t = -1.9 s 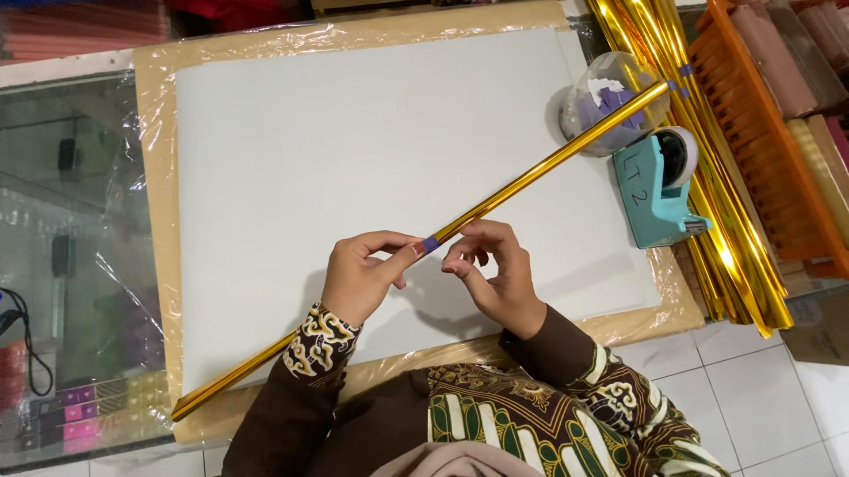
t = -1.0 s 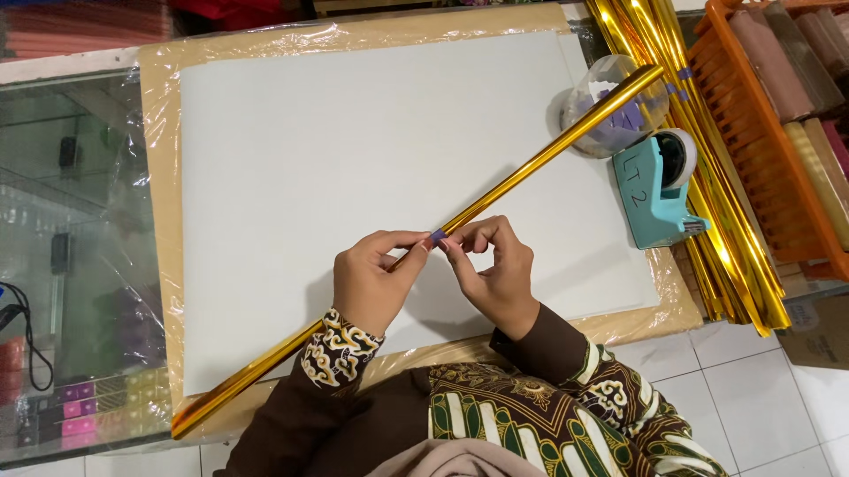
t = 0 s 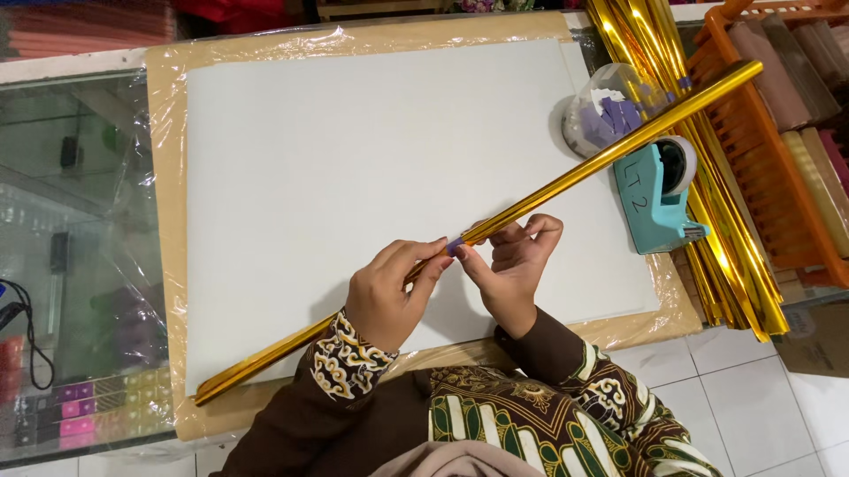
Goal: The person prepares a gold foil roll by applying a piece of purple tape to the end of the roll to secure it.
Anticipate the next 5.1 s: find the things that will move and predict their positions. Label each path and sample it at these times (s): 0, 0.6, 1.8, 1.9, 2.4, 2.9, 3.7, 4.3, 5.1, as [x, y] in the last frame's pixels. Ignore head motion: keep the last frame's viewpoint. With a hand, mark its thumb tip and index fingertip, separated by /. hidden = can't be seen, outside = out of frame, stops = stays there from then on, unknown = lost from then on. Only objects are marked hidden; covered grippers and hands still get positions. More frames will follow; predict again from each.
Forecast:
gold foil roll with purple tape: [458, 244] [464, 238] [497, 183] [508, 176] [575, 89] [602, 52] [688, 105] hidden hidden
gold foil sheet with white backing: [395, 201] [395, 201] [395, 201] [395, 201] [395, 201] [395, 201] [401, 203] [435, 296] [428, 278]
left hand: [443, 256]/[442, 244] [446, 258]/[459, 241] [407, 264]/[415, 249] [414, 264]/[419, 245] [412, 285]/[414, 277] [423, 351]/[423, 273] [420, 338]/[424, 324] [404, 299]/[393, 299] [405, 279]/[393, 270]
right hand: [462, 248]/[525, 235] [457, 243]/[520, 225] [478, 206]/[448, 200] [489, 194]/[458, 196] [452, 236]/[446, 215] [672, 219]/[678, 195] [698, 208]/[713, 192] [475, 285]/[472, 284] [460, 271]/[472, 266]

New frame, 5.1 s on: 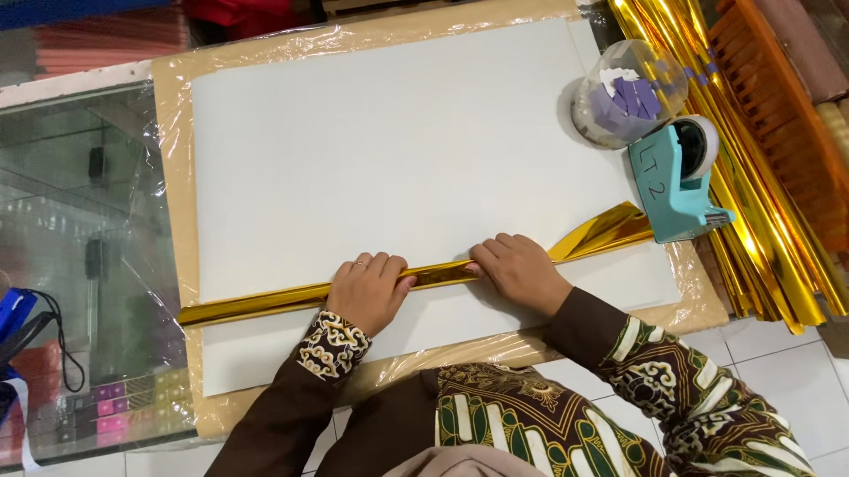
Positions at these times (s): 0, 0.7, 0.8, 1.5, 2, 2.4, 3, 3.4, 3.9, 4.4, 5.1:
gold foil sheet with white backing: [435, 276] [435, 273] [435, 273] [430, 263] [426, 249] [427, 235] [422, 232] [418, 230] [406, 229] [387, 231] [394, 226]
left hand: [412, 277]/[400, 268] [422, 288]/[387, 276] [424, 288]/[388, 276] [425, 291]/[400, 256] [429, 264]/[397, 250] [413, 249]/[399, 230] [410, 244]/[393, 234] [410, 249]/[396, 229] [407, 246]/[394, 225] [411, 243]/[389, 218] [416, 239]/[377, 221]
right hand: [468, 267]/[480, 261] [551, 219]/[548, 232] [549, 220]/[550, 234] [459, 287]/[479, 255] [459, 259]/[467, 239] [451, 233]/[453, 219] [439, 240]/[450, 217] [435, 241]/[451, 214] [435, 240]/[455, 213] [434, 242]/[451, 231] [433, 242]/[449, 228]

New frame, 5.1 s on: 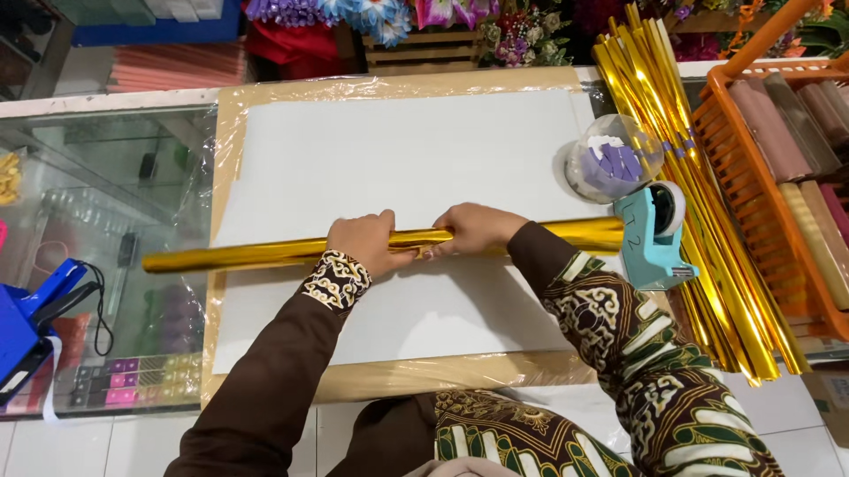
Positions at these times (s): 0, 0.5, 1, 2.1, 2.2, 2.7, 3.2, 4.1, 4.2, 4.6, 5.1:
gold foil sheet with white backing: [398, 242] [398, 253] [399, 247] [406, 242] [405, 240] [406, 234] [413, 239] [416, 250] [414, 251] [412, 251] [400, 228]
left hand: [416, 256]/[385, 238] [411, 271]/[384, 243] [411, 261]/[392, 240] [401, 259]/[381, 240] [396, 257]/[384, 230] [410, 244]/[402, 219] [408, 254]/[405, 223] [413, 268]/[407, 253] [412, 278]/[406, 266] [399, 262]/[395, 254] [429, 259]/[412, 235]
right hand: [429, 260]/[445, 251] [424, 267]/[453, 250] [428, 268]/[454, 254] [427, 256]/[445, 226] [417, 261]/[446, 237] [422, 227]/[449, 236] [430, 260]/[446, 230] [436, 268]/[449, 241] [436, 260]/[439, 233] [442, 268]/[445, 245] [433, 260]/[429, 255]

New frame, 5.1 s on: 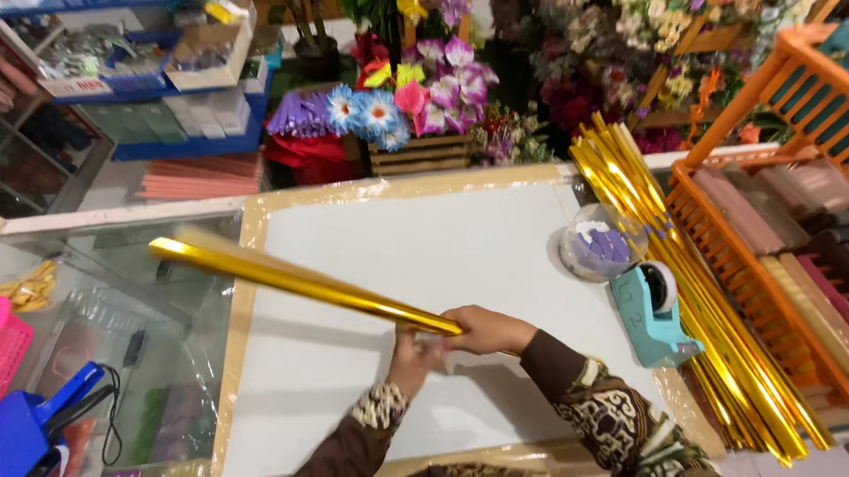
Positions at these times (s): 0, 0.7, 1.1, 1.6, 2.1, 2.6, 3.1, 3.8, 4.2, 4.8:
gold foil sheet with white backing: [411, 317] [303, 331] [304, 334] [286, 332] [275, 330] [278, 328] [289, 327] [279, 323] stops
left hand: [440, 345]/[422, 322] [300, 304]/[304, 332] [307, 307]/[305, 330] [295, 306]/[298, 332] [292, 306]/[294, 334] [297, 303]/[297, 330] [299, 302]/[297, 325] [297, 298]/[297, 324] [298, 294]/[301, 318] [262, 306]/[297, 325]
right hand: [444, 347]/[440, 341] [520, 353]/[491, 329] [492, 357]/[486, 351] [493, 368]/[492, 341] [494, 365]/[490, 359] [496, 365]/[492, 361] [504, 350]/[496, 347] [496, 353]/[494, 347] stops

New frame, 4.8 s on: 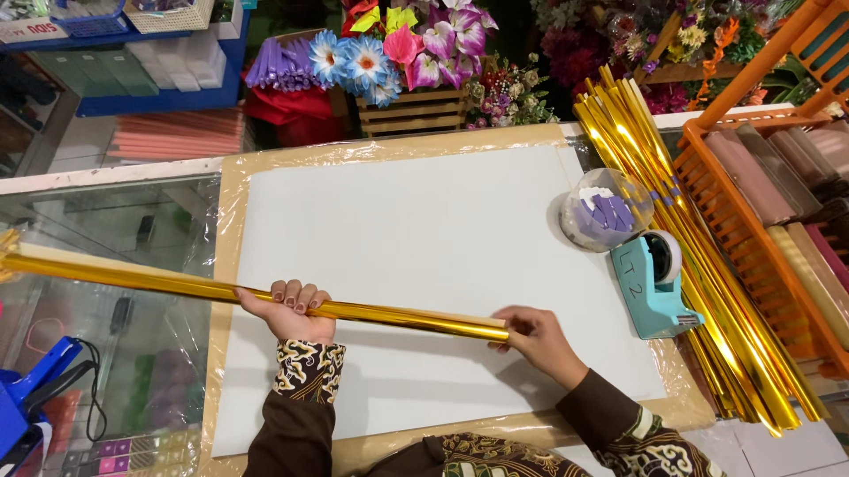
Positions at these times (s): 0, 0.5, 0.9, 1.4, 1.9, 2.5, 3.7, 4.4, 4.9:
gold foil sheet with white backing: [256, 298] [273, 296] [266, 288] [254, 285] [249, 287] [254, 284] [253, 284] [270, 191] [355, 309]
left hand: [239, 282]/[279, 301] [239, 277]/[278, 295] [238, 269]/[274, 290] [227, 265]/[268, 288] [221, 270]/[262, 292] [227, 265]/[262, 286] [207, 278]/[251, 290] [243, 203]/[254, 251] [364, 322]/[324, 329]
right hand: [494, 331]/[489, 321] [511, 335]/[518, 333] [497, 336]/[502, 325] [495, 355]/[490, 347] [493, 367]/[492, 353] [501, 354]/[482, 316] [504, 350]/[494, 357] [504, 312]/[481, 307] [575, 227]/[601, 212]

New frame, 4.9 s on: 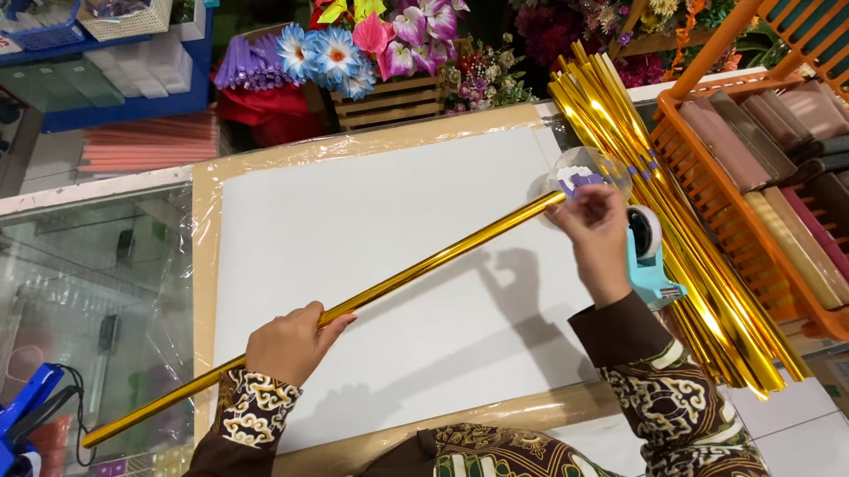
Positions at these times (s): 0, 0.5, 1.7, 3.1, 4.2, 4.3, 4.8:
gold foil sheet with white backing: [338, 311] [323, 325] [334, 322] [356, 337] [346, 343] [340, 341] [366, 342]
left hand: [350, 324]/[310, 334] [357, 328]/[307, 340] [359, 329]/[315, 335] [362, 348]/[323, 356] [363, 350]/[327, 367] [362, 348]/[318, 357] [364, 354]/[325, 371]
right hand: [553, 212]/[578, 194] [552, 225]/[564, 185] [583, 173]/[577, 176] [616, 164]/[609, 158] [584, 164]/[564, 164] [582, 168]/[561, 179] [643, 146]/[630, 123]

